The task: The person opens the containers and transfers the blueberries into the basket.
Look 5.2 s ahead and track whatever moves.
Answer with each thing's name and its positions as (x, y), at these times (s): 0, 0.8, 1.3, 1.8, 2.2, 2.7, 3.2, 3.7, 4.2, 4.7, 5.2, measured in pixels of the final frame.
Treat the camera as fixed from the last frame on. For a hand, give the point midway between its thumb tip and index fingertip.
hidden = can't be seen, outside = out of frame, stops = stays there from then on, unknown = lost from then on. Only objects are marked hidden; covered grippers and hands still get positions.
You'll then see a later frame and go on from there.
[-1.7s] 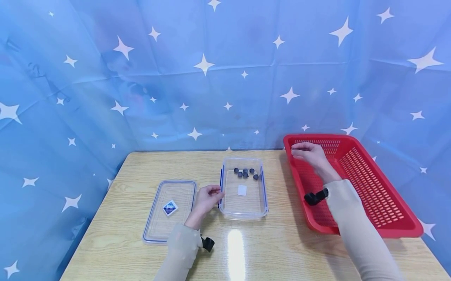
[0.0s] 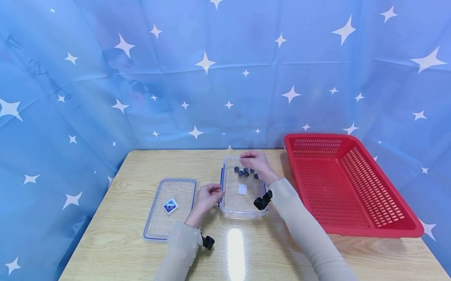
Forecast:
blueberry: (241, 173) (241, 173) (241, 173) (241, 173) (240, 172) (238, 170) (237, 169) (242, 158) (246, 151) (261, 146) (288, 143)
right hand: (246, 158) (244, 165) (245, 168) (247, 169) (244, 174) (242, 175) (243, 167) (247, 155) (253, 149) (268, 142) (295, 139)

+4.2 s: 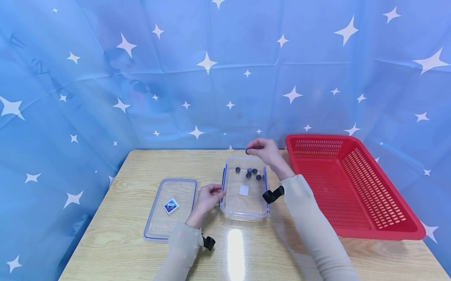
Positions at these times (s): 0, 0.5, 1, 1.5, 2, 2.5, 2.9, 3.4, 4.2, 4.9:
blueberry: (247, 151) (263, 146) (289, 144) (314, 147) (326, 154) (329, 160) (313, 182) hidden hidden hidden
right hand: (254, 149) (269, 143) (296, 140) (322, 145) (333, 152) (337, 157) (337, 157) (319, 150) (277, 151) (256, 163)

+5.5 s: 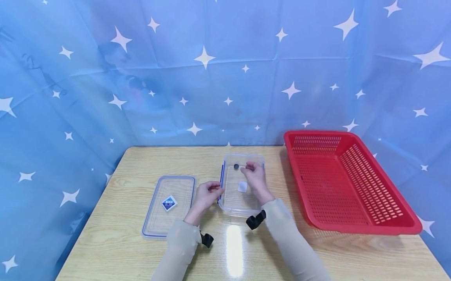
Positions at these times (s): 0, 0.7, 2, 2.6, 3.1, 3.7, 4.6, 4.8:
blueberry: hidden hidden (227, 181) (228, 178) (236, 171) (252, 157) (287, 143) (296, 145)
right hand: (250, 167) (247, 170) (232, 182) (233, 177) (242, 170) (259, 155) (294, 141) (303, 141)

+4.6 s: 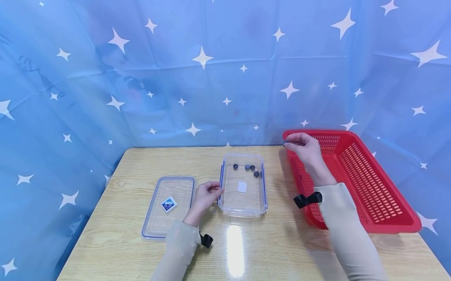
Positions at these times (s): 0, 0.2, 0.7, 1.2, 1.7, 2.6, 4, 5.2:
blueberry: (285, 143) (295, 144) (312, 146) (321, 151) (318, 160) hidden hidden hidden
right hand: (293, 140) (302, 140) (320, 143) (330, 149) (326, 156) (303, 137) (248, 156) (240, 165)

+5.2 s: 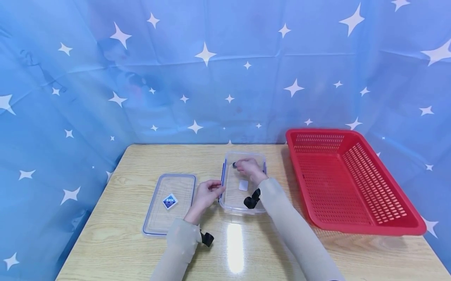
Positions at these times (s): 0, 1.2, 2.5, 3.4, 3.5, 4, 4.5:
blueberry: (235, 165) (229, 170) (247, 150) (288, 144) (292, 143) (312, 145) (324, 151)
right hand: (242, 164) (233, 169) (252, 151) (292, 142) (297, 142) (315, 145) (328, 151)

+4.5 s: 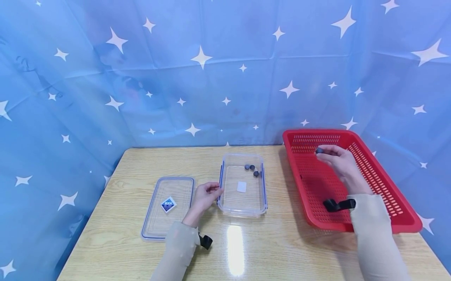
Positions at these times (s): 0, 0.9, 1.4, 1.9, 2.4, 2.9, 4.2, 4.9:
blueberry: (319, 151) (327, 157) (305, 169) stops
right hand: (324, 151) (332, 157) (335, 156) (321, 148) (301, 146) (284, 148) (252, 160) (252, 163)

